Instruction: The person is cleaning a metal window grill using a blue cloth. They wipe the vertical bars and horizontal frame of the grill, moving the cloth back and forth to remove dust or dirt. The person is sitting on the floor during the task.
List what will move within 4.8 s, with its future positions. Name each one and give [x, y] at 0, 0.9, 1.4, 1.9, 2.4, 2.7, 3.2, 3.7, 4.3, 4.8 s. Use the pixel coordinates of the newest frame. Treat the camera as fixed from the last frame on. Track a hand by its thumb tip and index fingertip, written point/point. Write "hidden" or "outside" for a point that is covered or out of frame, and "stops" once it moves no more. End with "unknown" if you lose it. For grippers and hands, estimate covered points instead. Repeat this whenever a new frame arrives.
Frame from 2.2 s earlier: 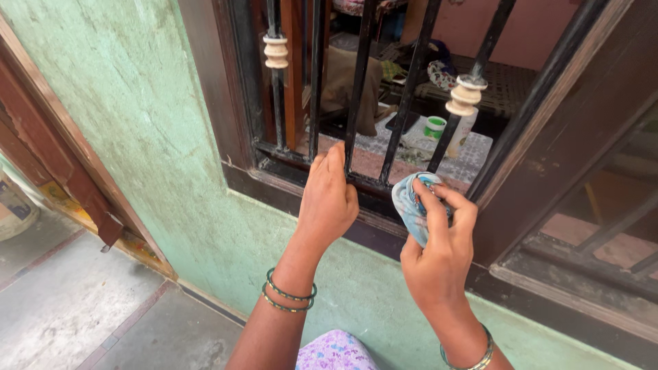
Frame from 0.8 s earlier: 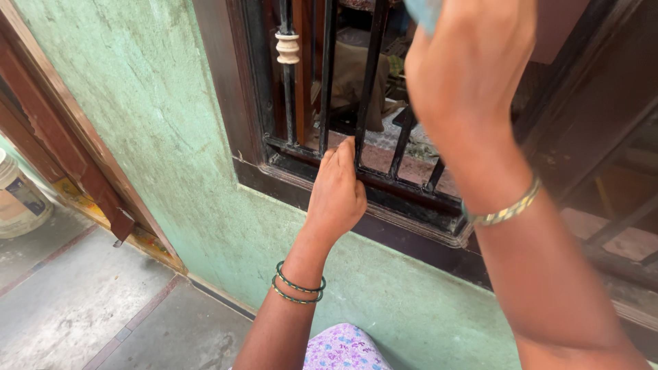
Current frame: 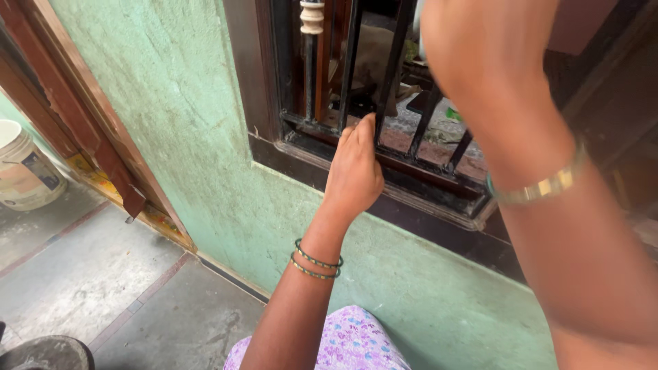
blue patterned cloth: hidden hidden [365, 142] [346, 127] [325, 111] [317, 87] [302, 47] [296, 64] outside [344, 19]
left hand: [365, 157]/[372, 114] [333, 142]/[332, 95] [330, 148]/[336, 115] [328, 151]/[336, 113] [307, 152]/[303, 106] [301, 145]/[296, 91] [301, 142]/[286, 88] [300, 145]/[283, 88] [294, 148]/[299, 100] [298, 148]/[302, 106]

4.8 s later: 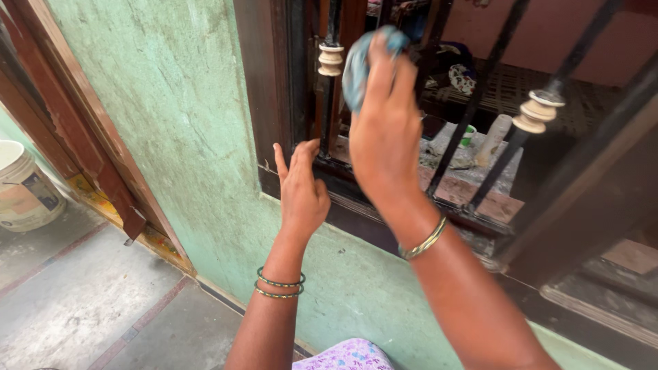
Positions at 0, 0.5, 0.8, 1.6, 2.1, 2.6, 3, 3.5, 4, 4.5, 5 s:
blue patterned cloth: [365, 64] [448, 21] outside [503, 3] [452, 143] [515, 119] [593, 91] [576, 97] [498, 208] [489, 198] [492, 173]
left hand: [311, 182]/[317, 142] [313, 183]/[315, 141] [314, 185]/[314, 141] [315, 186]/[313, 141] [318, 187]/[315, 142] [429, 137]/[398, 102] [425, 127]/[417, 130] [418, 122]/[415, 143] [424, 112]/[405, 152] [424, 116]/[410, 145] [423, 123]/[417, 137]
right hand: [368, 95]/[382, 43] [430, 52]/outside [421, 0]/outside [489, 36]/outside [433, 176]/[459, 120] unknown

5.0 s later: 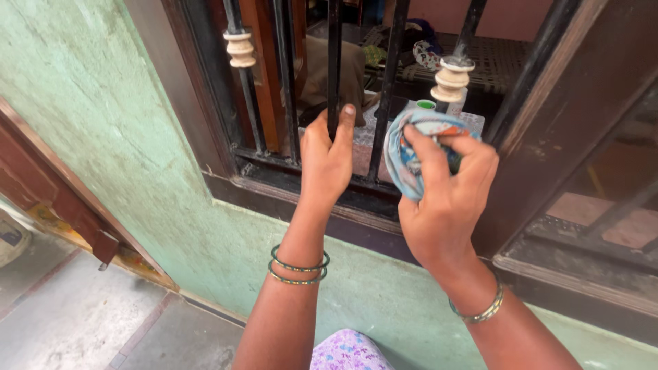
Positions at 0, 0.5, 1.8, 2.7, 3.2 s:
blue patterned cloth: [419, 149] [393, 222] [392, 220] [394, 212] [390, 216]
left hand: [350, 105]/[351, 121] [346, 138]/[327, 123] [357, 168]/[338, 144] [352, 166]/[341, 144] [354, 162]/[336, 150]
right hand: [416, 179]/[412, 137] [401, 245]/[381, 208] [338, 219]/[336, 204] [349, 218]/[347, 201] [335, 218]/[331, 195]

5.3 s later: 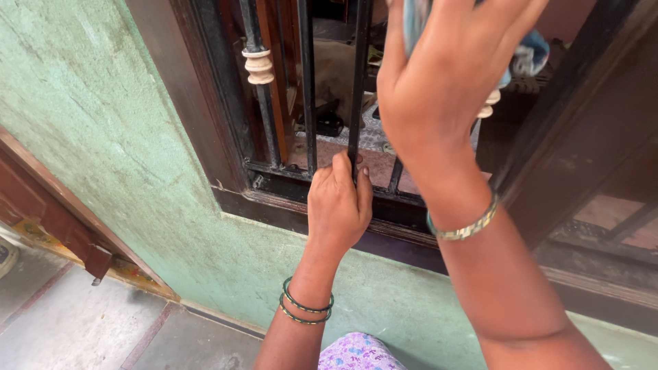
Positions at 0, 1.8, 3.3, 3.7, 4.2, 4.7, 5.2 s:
blue patterned cloth: hidden hidden [433, 39] outside [358, 92] outside outside
left hand: [364, 170]/[355, 158] outside outside/[380, 2] outside [336, 118]/[367, 131] [337, 119]/[362, 155] [335, 117]/[357, 155]

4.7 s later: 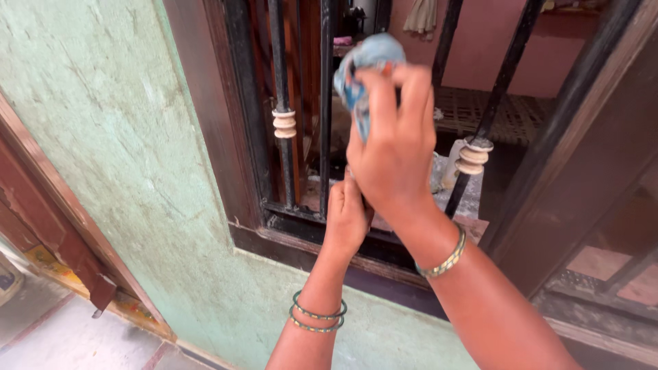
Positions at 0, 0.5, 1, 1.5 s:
blue patterned cloth: [366, 74] [440, 29] [406, 179] [414, 83]
right hand: [360, 109]/[364, 80] [414, 47]/[439, 19] [402, 200]/[399, 168] [406, 131]/[406, 89]

